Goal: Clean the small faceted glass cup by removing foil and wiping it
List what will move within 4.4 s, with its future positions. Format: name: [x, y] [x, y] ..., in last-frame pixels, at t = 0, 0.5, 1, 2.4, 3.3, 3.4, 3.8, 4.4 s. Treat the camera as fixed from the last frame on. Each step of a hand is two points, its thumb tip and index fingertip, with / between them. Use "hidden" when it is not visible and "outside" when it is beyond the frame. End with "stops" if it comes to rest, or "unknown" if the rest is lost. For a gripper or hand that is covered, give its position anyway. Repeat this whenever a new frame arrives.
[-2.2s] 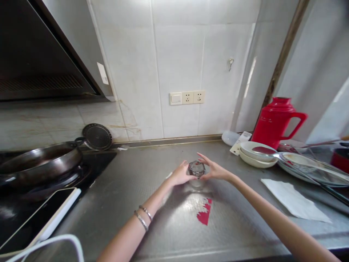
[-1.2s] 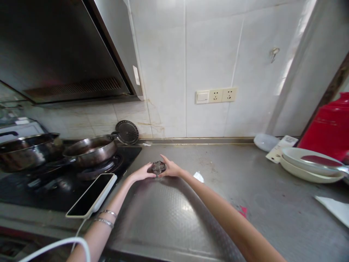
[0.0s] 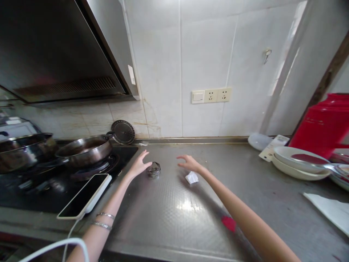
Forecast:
small crumpled white wipe: [191, 178] [193, 178] [194, 175] [193, 169] [155, 176] [154, 176] [155, 176] [153, 174]
left hand: [152, 163]/[150, 153] [193, 186]/[193, 176] [193, 182]/[194, 174] [190, 176]/[190, 176] [148, 178]/[146, 178] [150, 181]/[147, 172] [157, 182]/[147, 163] [153, 178]/[152, 167]
right hand: [178, 166]/[175, 159] [195, 181]/[191, 175] [197, 175]/[196, 176] [195, 166]/[193, 161] [164, 172]/[164, 172] [164, 172]/[164, 172] [163, 180]/[161, 161] [155, 180]/[153, 164]

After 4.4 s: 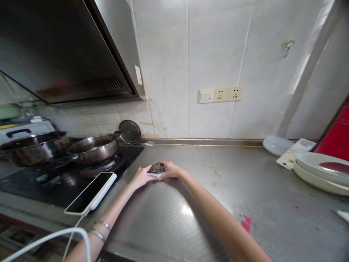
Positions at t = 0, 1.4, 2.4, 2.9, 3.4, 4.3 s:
small faceted glass cup: [158, 169] [205, 170] [205, 171] [206, 173] [206, 173] [204, 171]
small crumpled white wipe: [156, 175] [205, 177] [205, 178] [206, 169] [208, 161] [205, 171]
left hand: [157, 179]/[156, 168] [203, 179]/[203, 168] [204, 180]/[202, 166] [200, 168]/[192, 152] [208, 166]/[207, 168] [209, 182]/[198, 161]
right hand: [159, 181]/[158, 164] [209, 179]/[205, 165] [211, 181]/[211, 169] [214, 171]/[215, 171] [213, 164]/[213, 161] [214, 176]/[207, 177]

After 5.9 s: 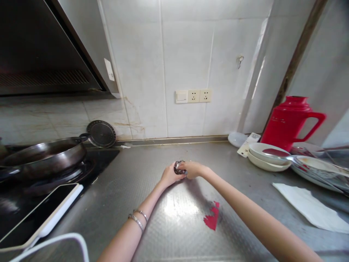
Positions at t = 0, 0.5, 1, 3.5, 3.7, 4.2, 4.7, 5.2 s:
small faceted glass cup: [179, 168] [179, 168] hidden [180, 167] [180, 167] [178, 161] [178, 160] [180, 157]
right hand: [187, 176]/[179, 173] [187, 177]/[180, 174] [184, 177]/[181, 176] [187, 176]/[183, 173] [186, 176]/[184, 174] [186, 168]/[182, 168] [186, 166]/[183, 167] [180, 173]/[174, 162]

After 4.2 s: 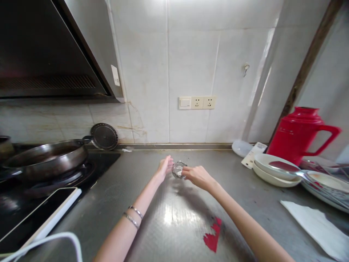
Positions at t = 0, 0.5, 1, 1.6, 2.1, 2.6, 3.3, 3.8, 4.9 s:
left hand: [170, 156]/[173, 160] [180, 158]/[185, 163] [178, 157]/[183, 159] [180, 156]/[183, 157] [180, 155]/[184, 155] [176, 152]/[185, 158] [183, 160]/[183, 163] [178, 159]/[182, 159] [181, 157]/[184, 159]
right hand: [186, 178]/[182, 177] [187, 175]/[184, 176] [180, 183]/[175, 171] [189, 177]/[180, 169] [181, 176]/[178, 170] [186, 176]/[181, 175] [181, 185]/[178, 184] [179, 181]/[177, 172] [187, 177]/[183, 174]

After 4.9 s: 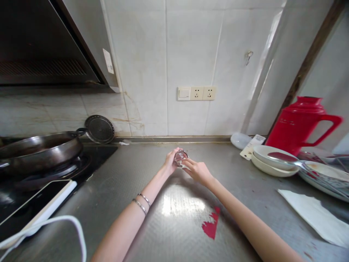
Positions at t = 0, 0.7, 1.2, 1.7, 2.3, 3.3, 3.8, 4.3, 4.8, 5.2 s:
left hand: [179, 149]/[182, 151] [174, 147]/[182, 150] [180, 154]/[184, 158] [177, 149]/[181, 152] [174, 149]/[182, 155] [177, 150]/[183, 153] [176, 150]/[184, 156] stops
right hand: [185, 169]/[182, 165] [185, 169]/[179, 165] [186, 171]/[181, 171] [179, 171]/[174, 164] [185, 171]/[179, 168] [181, 170]/[176, 165] [185, 171]/[180, 169] [180, 174]/[175, 167] [185, 172]/[179, 172] [185, 173]/[179, 172]

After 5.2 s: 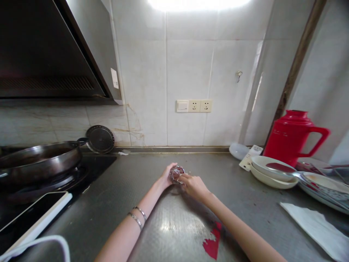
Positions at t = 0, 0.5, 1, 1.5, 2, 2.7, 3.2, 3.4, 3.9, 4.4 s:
small crumpled white wipe: [179, 178] [183, 177] [180, 177] [181, 177] [183, 175] [181, 177] [184, 172] [184, 174] [181, 175] [184, 171]
left hand: [177, 164]/[181, 168] [176, 163]/[182, 163] [179, 165]/[182, 170] [176, 160]/[182, 164] [174, 161]/[181, 165] [177, 159]/[183, 164] [173, 159]/[183, 165] [177, 162]/[183, 166] [177, 159]/[182, 162] [175, 159]/[183, 166]
right hand: [185, 184]/[179, 183] [183, 182]/[178, 177] [185, 182]/[181, 182] [181, 181]/[175, 174] [187, 181]/[181, 181] [181, 180]/[176, 175] [184, 182]/[179, 181] [185, 182]/[180, 182] [179, 179]/[176, 175] [186, 180]/[179, 179]

